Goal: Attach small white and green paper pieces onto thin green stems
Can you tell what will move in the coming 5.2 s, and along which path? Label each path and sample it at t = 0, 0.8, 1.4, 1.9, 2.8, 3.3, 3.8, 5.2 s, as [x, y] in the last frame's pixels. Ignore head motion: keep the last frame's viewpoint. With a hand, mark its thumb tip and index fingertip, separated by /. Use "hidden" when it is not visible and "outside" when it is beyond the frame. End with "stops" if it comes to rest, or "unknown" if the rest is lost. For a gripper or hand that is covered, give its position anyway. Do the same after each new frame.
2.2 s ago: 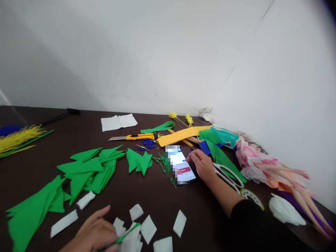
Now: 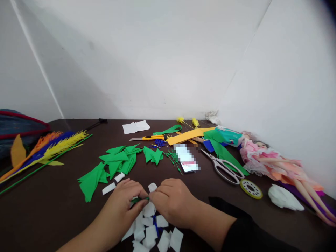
thin green paper stem: [141, 200] [146, 205] [149, 204] [144, 198] [145, 198] [145, 194] [149, 195] [146, 194]
left hand: [146, 199]/[146, 204] [147, 208]/[145, 208] [146, 203]/[143, 211] [138, 196]/[139, 205] [146, 199]/[143, 208] [146, 195]/[143, 205] [149, 195]/[148, 212] [147, 198]/[145, 209]
right hand: [154, 200]/[158, 205] [157, 207]/[158, 210] [155, 206]/[155, 209] [141, 209]/[139, 195] [149, 190]/[154, 204] [148, 195]/[146, 182] [149, 198]/[148, 193] [151, 193]/[149, 193]

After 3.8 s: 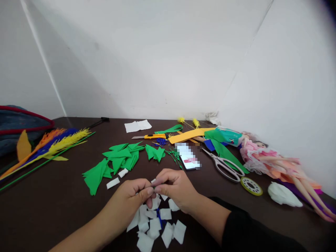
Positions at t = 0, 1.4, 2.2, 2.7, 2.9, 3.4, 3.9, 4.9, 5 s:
thin green paper stem: [154, 187] [151, 186] [149, 188] [152, 189] [151, 189] [155, 192] [155, 193] [150, 195] [151, 195]
left hand: [154, 187]/[152, 204] [152, 190]/[150, 201] [147, 190]/[144, 194] [153, 192]/[148, 195] [155, 192]/[149, 195] [157, 195]/[152, 201] [157, 198]/[153, 207] [150, 197]/[146, 209] [150, 197]/[146, 209]
right hand: [154, 190]/[153, 186] [155, 186]/[154, 186] [154, 184]/[154, 186] [156, 179]/[166, 191] [159, 176]/[164, 184] [157, 191]/[156, 189] [155, 183]/[166, 193] [153, 187]/[156, 195] [152, 187]/[157, 196]

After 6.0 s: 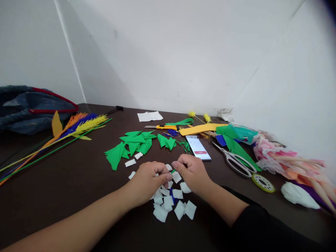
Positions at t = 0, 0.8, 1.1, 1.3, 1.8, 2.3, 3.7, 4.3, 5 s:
thin green paper stem: [172, 172] [174, 172] [167, 169] [166, 169] [165, 172] [168, 171] [169, 171] [170, 169] [168, 171]
left hand: [171, 175]/[168, 185] [169, 178]/[165, 182] [166, 175]/[161, 178] [164, 176]/[160, 180] [162, 178]/[159, 182] [162, 176]/[159, 182] [165, 172]/[165, 177] [163, 173]/[159, 176] [159, 174]/[155, 175]
right hand: [174, 162]/[179, 172] [176, 158]/[185, 172] [174, 167]/[170, 158] [171, 169]/[168, 164] [169, 171]/[169, 172] [171, 164]/[176, 172] [171, 167]/[172, 170] [173, 160]/[183, 171] [172, 160]/[179, 173]

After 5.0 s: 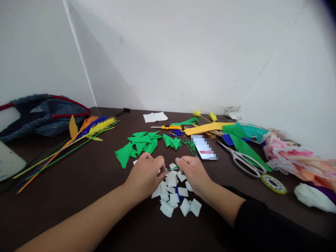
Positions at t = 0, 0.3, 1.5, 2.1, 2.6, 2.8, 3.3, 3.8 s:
left hand: [165, 172]/[161, 173] [171, 175]/[170, 168] [170, 171]/[170, 179] [167, 169]/[168, 175] [169, 171]/[169, 163] [167, 169]/[168, 172] [167, 168]/[167, 171] [166, 168]/[166, 174]
right hand: [177, 159]/[183, 171] [178, 158]/[185, 172] [180, 164]/[179, 165] [180, 158]/[187, 173] [179, 155]/[184, 171] [179, 156]/[180, 167] stops

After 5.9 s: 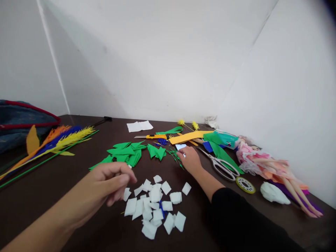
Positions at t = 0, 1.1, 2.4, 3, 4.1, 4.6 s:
small white paper piece: [158, 178] [157, 173] [149, 170] [152, 170] [154, 172] [152, 175]
left hand: [131, 176]/[132, 183] [147, 176]/[150, 173] [147, 173]/[151, 173] [152, 172]/[154, 173] [152, 175]/[155, 175] [151, 176]/[152, 179]
right hand: [180, 152]/[179, 152] [158, 171]/[156, 172] [152, 177]/[152, 173] [157, 174]/[155, 173] [158, 172]/[157, 172] [157, 174]/[155, 175]

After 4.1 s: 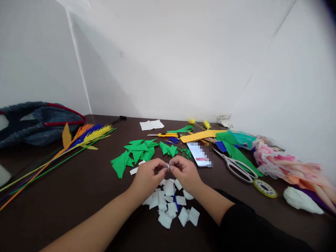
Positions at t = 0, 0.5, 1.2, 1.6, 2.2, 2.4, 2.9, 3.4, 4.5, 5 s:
small white paper piece: [169, 167] [167, 169] [163, 170] [163, 171] [166, 170] [166, 168] [164, 168] stops
left hand: [166, 169]/[169, 170] [166, 170]/[166, 173] [161, 166]/[164, 172] [162, 170]/[163, 174] [163, 171]/[166, 175] [164, 169]/[166, 172] stops
right hand: [172, 167]/[171, 167] [170, 169]/[169, 170] [168, 170]/[165, 171] [168, 172]/[165, 174] [169, 169]/[169, 172] [170, 168]/[169, 171] [169, 169]/[166, 172] stops

